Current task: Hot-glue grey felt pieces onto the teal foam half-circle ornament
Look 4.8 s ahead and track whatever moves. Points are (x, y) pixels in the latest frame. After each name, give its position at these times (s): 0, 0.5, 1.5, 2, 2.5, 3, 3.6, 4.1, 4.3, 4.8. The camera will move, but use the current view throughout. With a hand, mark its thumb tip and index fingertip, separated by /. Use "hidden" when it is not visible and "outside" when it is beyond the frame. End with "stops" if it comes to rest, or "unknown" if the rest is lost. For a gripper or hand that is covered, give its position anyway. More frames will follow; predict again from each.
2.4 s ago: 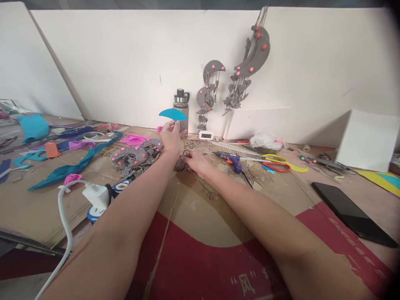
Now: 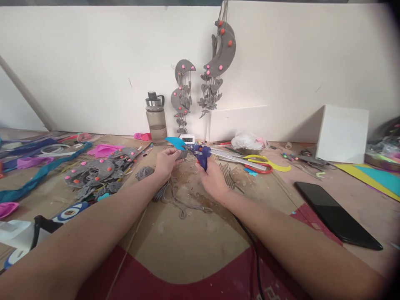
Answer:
teal crescent ornament partly wrapped in grey yarn: (177, 143) (179, 144) (177, 143) (174, 141) (174, 142) (175, 142) (177, 143) (170, 135) (175, 130) (181, 135)
blue hot glue gun: (202, 154) (199, 155) (201, 155) (204, 154) (204, 155) (204, 155) (203, 155) (213, 149) (212, 153) (216, 156)
left hand: (184, 150)/(181, 153) (183, 153)/(182, 154) (182, 150)/(181, 152) (179, 148)/(178, 151) (180, 149)/(179, 151) (180, 148)/(180, 150) (183, 150)/(182, 152) (176, 142)/(175, 146) (180, 138)/(179, 142) (186, 143)/(184, 145)
right hand: (199, 163)/(200, 153) (197, 167)/(198, 155) (199, 166)/(199, 157) (201, 165)/(202, 156) (200, 165)/(201, 157) (201, 165)/(202, 154) (199, 166)/(200, 156) (211, 158)/(211, 157) (210, 160)/(214, 164) (195, 155)/(199, 153)

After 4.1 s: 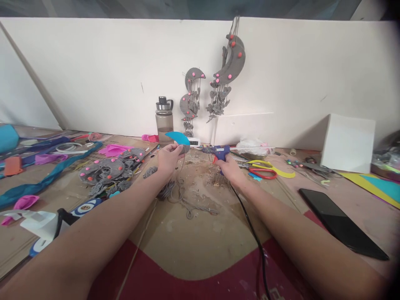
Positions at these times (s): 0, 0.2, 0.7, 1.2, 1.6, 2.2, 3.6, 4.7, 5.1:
teal crescent ornament partly wrapped in grey yarn: (179, 138) (184, 134) (190, 139) (194, 140) (195, 142) (195, 143) (200, 147) (205, 149) (190, 142)
blue hot glue gun: (219, 152) (218, 156) (222, 160) (227, 164) (232, 168) stops
loose grey yarn strand: (182, 197) (182, 197) (183, 195) (187, 196) (190, 197) (190, 198) (189, 200) (189, 199) (190, 190)
left hand: (185, 145)/(183, 148) (189, 142)/(187, 145) (195, 146)/(193, 149) (199, 147)/(196, 150) (199, 148)/(199, 151) (199, 150)/(196, 152) (208, 161)/(199, 153) (199, 150)/(195, 154) (183, 146)/(180, 149)
right hand: (217, 161)/(217, 160) (216, 163)/(219, 168) (202, 158)/(207, 156) (204, 151)/(204, 155) (211, 150)/(208, 151) (210, 150)/(207, 152) (205, 154)/(203, 157) (206, 155)/(205, 157) (192, 166)/(187, 170)

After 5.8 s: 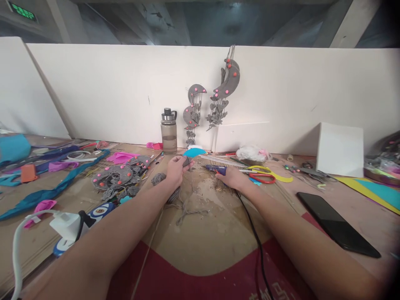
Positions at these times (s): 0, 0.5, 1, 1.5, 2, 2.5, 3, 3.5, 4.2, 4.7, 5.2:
teal crescent ornament partly wrapped in grey yarn: (193, 153) (194, 153) (194, 152) (196, 153) (196, 153) (197, 152) (196, 151) (193, 149) (203, 153) (211, 153) (213, 153)
blue hot glue gun: (219, 170) (224, 152) (211, 159) (209, 161) (210, 161) (210, 161) (211, 161) (213, 161) (234, 175) stops
left hand: (187, 156)/(185, 159) (188, 156)/(184, 159) (193, 157)/(188, 158) (194, 159)/(190, 159) (192, 158)/(188, 158) (193, 158)/(189, 159) (192, 156)/(187, 157) (189, 154)/(184, 155) (197, 157)/(195, 157) (201, 157)/(200, 157) (205, 157)/(203, 158)
right hand: (218, 174)/(225, 175) (220, 161)/(222, 154) (208, 168)/(207, 161) (207, 170)/(206, 164) (208, 170)/(207, 163) (208, 170)/(207, 164) (209, 169)/(208, 161) (210, 169)/(210, 161) (217, 163)/(219, 168) (207, 160)/(206, 159) (210, 161)/(205, 162)

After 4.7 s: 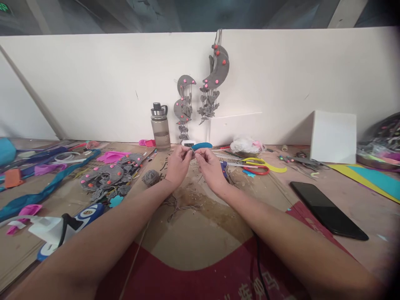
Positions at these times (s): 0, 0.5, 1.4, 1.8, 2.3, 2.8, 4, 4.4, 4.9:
right hand: (197, 155)/(196, 154) (201, 155)/(196, 157) (202, 154)/(201, 158) stops

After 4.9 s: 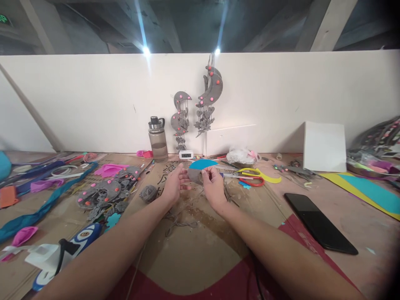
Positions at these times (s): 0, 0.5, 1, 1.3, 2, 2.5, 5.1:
teal crescent ornament partly wrapped in grey yarn: (201, 166) (198, 171) (203, 165) (196, 168) (190, 164) (190, 164) (169, 159)
blue hot glue gun: (221, 175) (221, 175) (221, 175) (221, 175) (221, 175) hidden (212, 173)
loose grey yarn strand: (182, 218) (184, 221) (186, 219) (185, 218) (183, 217) (183, 217) (178, 235)
left hand: (184, 166)/(188, 172) (187, 172)/(187, 173) (198, 178)/(195, 171) (195, 176)/(192, 170) (193, 171)/(193, 170) (194, 171)/(193, 172) (172, 163)/(171, 166)
right hand: (203, 171)/(202, 175) (200, 175)/(200, 179) (205, 171)/(204, 175) (198, 174)/(196, 176) (201, 173)/(201, 171) (202, 172)/(200, 175) (212, 179)/(216, 181)

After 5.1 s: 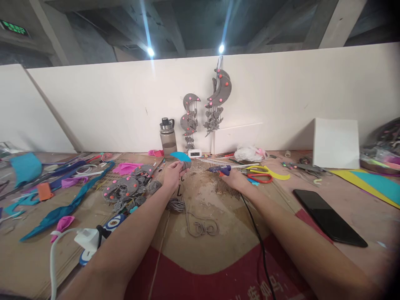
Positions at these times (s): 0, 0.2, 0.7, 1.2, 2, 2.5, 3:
blue hot glue gun: (222, 170) (219, 160) (211, 164) (209, 166) (210, 166) (212, 165) (219, 164)
right hand: (222, 176)/(226, 178) (219, 170)/(220, 166) (209, 176)/(207, 165) (207, 176)/(206, 166) (208, 174)/(208, 160) (210, 174)/(210, 163) (218, 173)/(218, 172)

